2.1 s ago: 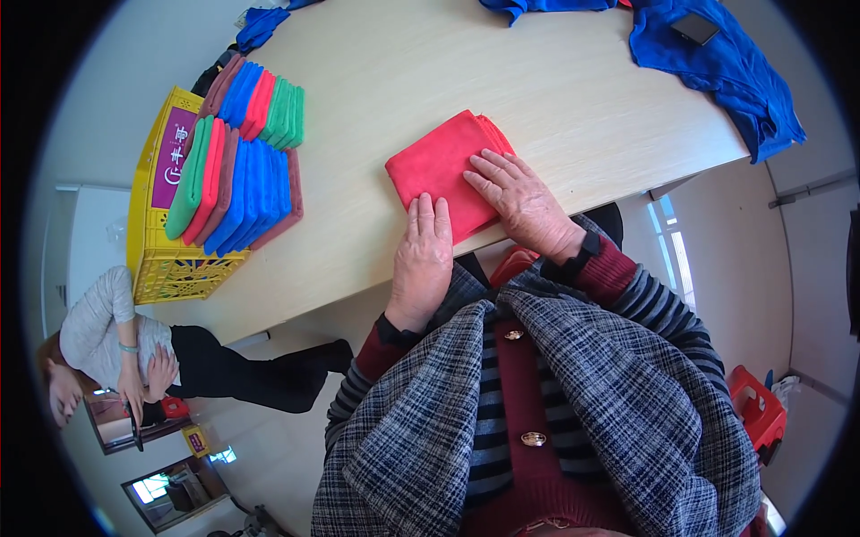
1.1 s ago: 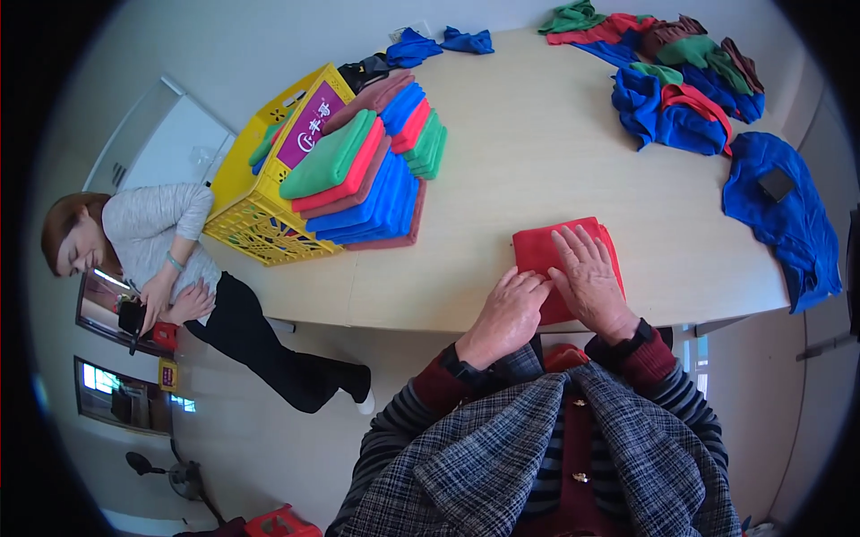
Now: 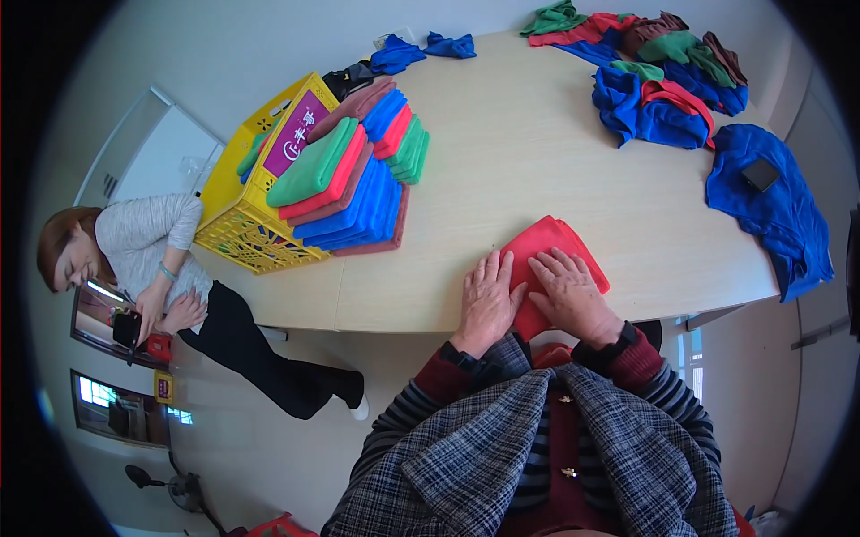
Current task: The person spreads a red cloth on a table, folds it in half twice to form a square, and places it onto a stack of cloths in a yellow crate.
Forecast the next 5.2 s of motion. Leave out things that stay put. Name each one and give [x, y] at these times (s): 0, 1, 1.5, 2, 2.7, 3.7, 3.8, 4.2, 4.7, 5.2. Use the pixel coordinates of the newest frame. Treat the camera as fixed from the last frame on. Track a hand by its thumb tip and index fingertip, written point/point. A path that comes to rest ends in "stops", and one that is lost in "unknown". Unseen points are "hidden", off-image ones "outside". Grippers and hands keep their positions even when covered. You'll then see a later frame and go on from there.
folded red cloth: [544, 273] [544, 283] [540, 281] [541, 282] [543, 282] [536, 284] [538, 287] [529, 288] [499, 320] [434, 293]
left hand: [524, 286]/[509, 252] [550, 290]/[541, 250] [542, 283]/[530, 242] [548, 279]/[536, 239] [542, 296]/[532, 253] [532, 311]/[525, 269] [537, 314]/[526, 271] [531, 334]/[519, 288] [481, 333]/[488, 330] [421, 282]/[427, 265]
right hand: [535, 297]/[535, 261] [532, 301]/[538, 258] [550, 280]/[564, 242] [557, 281]/[563, 242] [552, 288]/[563, 251] [514, 293]/[520, 256] [524, 288]/[530, 251] [537, 277]/[551, 241] [504, 306]/[513, 264] [539, 303]/[542, 268]

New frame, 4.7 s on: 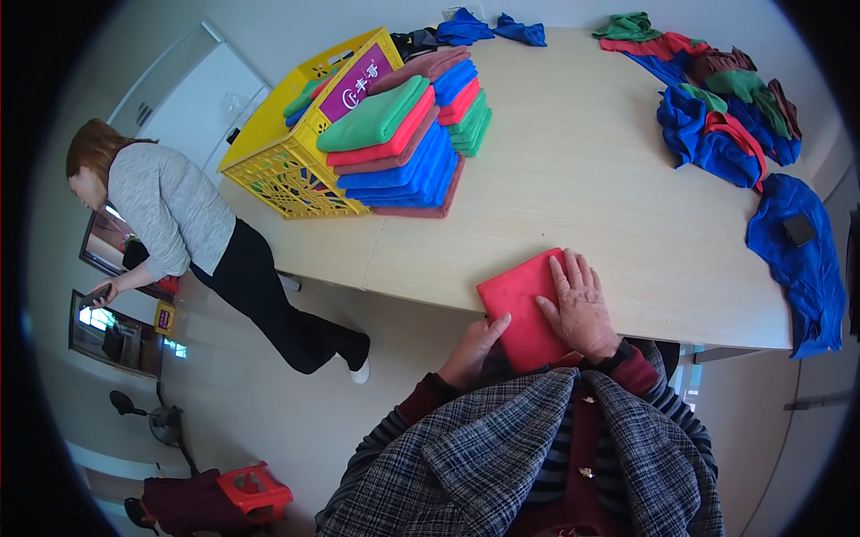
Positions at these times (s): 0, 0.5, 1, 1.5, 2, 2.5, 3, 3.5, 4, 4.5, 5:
folded red cloth: [533, 310] [481, 270] [353, 94] [355, 105] stops
red cloth: [736, 133] [736, 133] [736, 133] [736, 133] [736, 133] [739, 136] [724, 110] [676, 209] [662, 222] [624, 224] [618, 221]
left hand: [514, 320]/[520, 318] [475, 256]/[481, 239] [331, 93]/[337, 92] [323, 138]/[339, 135] [505, 284]/[505, 285] [513, 282]/[514, 282] [515, 286]/[516, 286] [546, 303]/[542, 276] [516, 281]/[506, 262] [491, 243]/[490, 235] [484, 263]/[485, 258]
right hand: [542, 297]/[558, 257] [576, 301]/[586, 267] [576, 306]/[581, 274] [585, 303]/[589, 273] [739, 169]/[739, 168] [754, 152]/[756, 150] [738, 94]/[733, 88] [538, 290]/[537, 284] [510, 276]/[516, 267] [672, 249]/[675, 228] [685, 213]/[682, 199]

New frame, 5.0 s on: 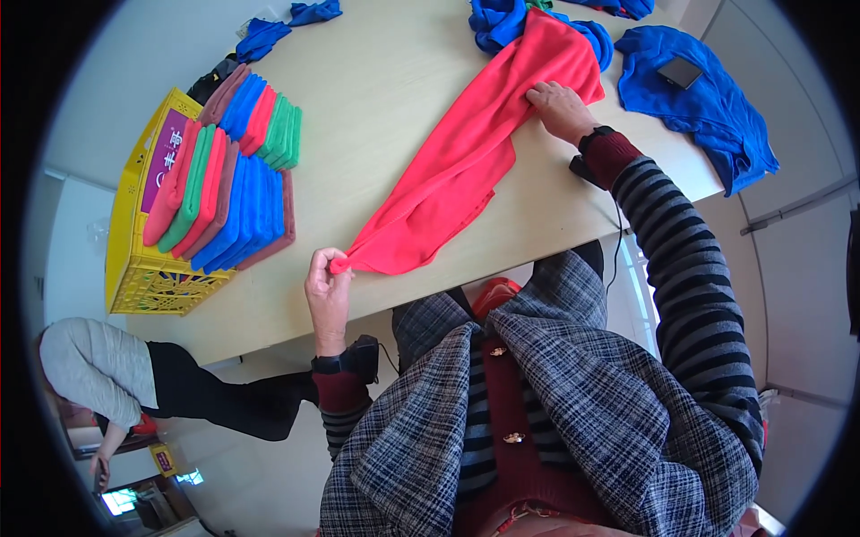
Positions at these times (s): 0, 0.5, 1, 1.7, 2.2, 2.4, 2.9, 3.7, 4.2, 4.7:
red cloth: [464, 150] [466, 158] [466, 196] [417, 180] [434, 199] [441, 207] [457, 212] [486, 233] [490, 236] [477, 219]
left hand: [347, 265]/[345, 259] [374, 264]/[371, 258] [301, 266]/[297, 260] [183, 273]/[187, 267] [199, 210]/[205, 210] [230, 190]/[231, 194] [339, 163]/[338, 164] [464, 192]/[456, 187] [464, 196]/[463, 189] [447, 171]/[447, 173]
right hand: [541, 107]/[532, 94] [571, 74]/[569, 68] [617, 137]/[614, 125] [704, 78]/[689, 69] [633, 38]/[621, 39] [613, 49]/[603, 55] [523, 113]/[527, 115] [472, 175]/[468, 183] [475, 174]/[467, 187] [484, 191]/[475, 191]

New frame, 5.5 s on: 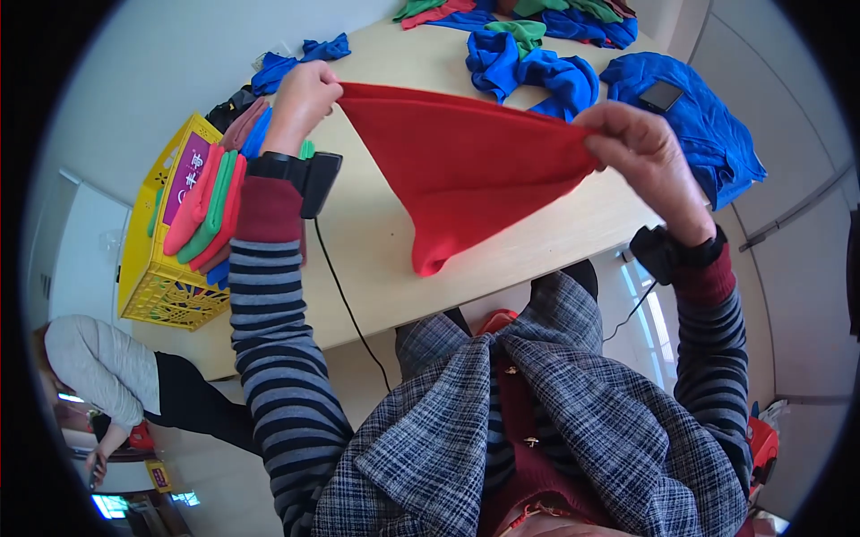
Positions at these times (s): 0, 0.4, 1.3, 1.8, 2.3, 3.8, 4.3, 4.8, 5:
red cloth: [457, 161] [477, 96] [431, 137] [442, 200] [442, 208] stops
left hand: [337, 91]/[337, 92] [280, 50]/[287, 51] [301, 103]/[313, 106] [402, 295]/[400, 282] [401, 300]/[397, 290] [397, 302]/[393, 292] stops
right hand: [586, 143]/[569, 134] [630, 47]/[607, 34] [493, 207]/[466, 196] [406, 286]/[398, 275] [546, 229]/[539, 221] [553, 220]/[549, 218] [550, 216]/[544, 215] [554, 216]/[548, 212] [555, 212]/[550, 208]

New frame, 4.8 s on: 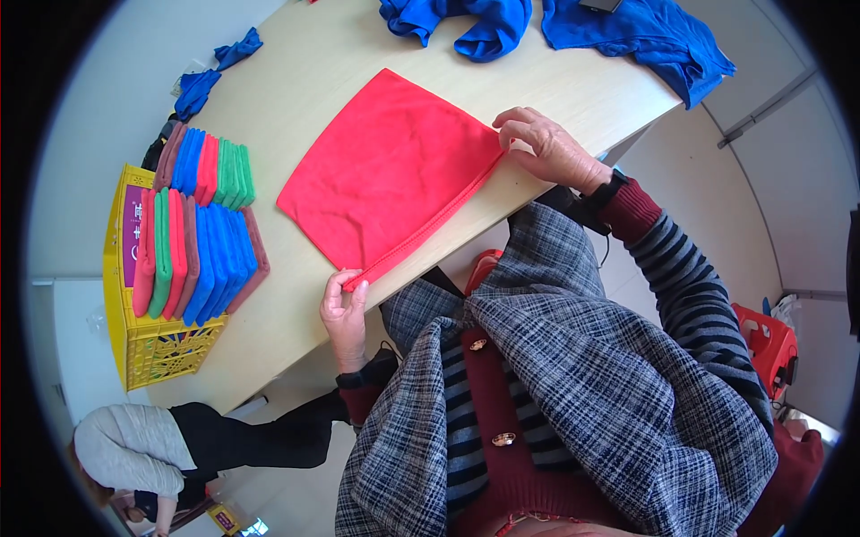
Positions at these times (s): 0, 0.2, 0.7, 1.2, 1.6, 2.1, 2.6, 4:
red cloth: [390, 175] [391, 175] [389, 175] [391, 176] [385, 176] [383, 190] [387, 201] [389, 200]
left hand: [362, 283]/[356, 273] [364, 283]/[357, 273] [364, 283]/[357, 273] [362, 283]/[356, 273] [361, 283]/[354, 274] [361, 309]/[354, 302] [384, 246]/[358, 217] [349, 176]/[327, 156]
right hand: [513, 148]/[506, 145] [514, 144]/[507, 141] [508, 143]/[501, 143] [513, 151]/[509, 148] [511, 150]/[507, 145] [519, 171]/[520, 167] [420, 207]/[409, 170] unknown

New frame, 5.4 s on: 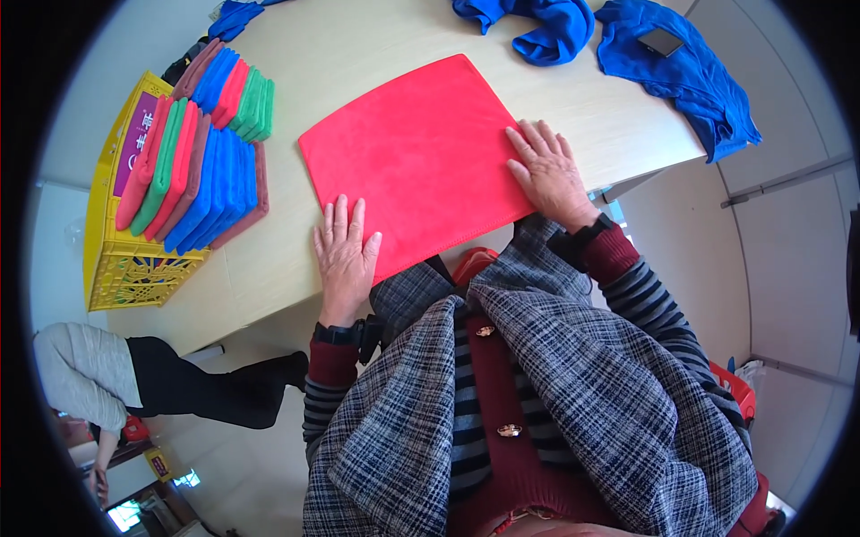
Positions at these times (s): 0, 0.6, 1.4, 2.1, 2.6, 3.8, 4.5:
left hand: [377, 236]/[356, 201] [380, 283]/[374, 250] [358, 272]/[357, 255] [319, 173]/[317, 178] [325, 207]/[306, 196] [415, 204]/[402, 170] [364, 196]/[335, 173]
right hand: [510, 164]/[512, 127] [535, 216]/[514, 168] [548, 182]/[534, 168] [466, 96]/[471, 89] [486, 118]/[494, 103] [385, 205]/[386, 165] [465, 138]/[473, 101]

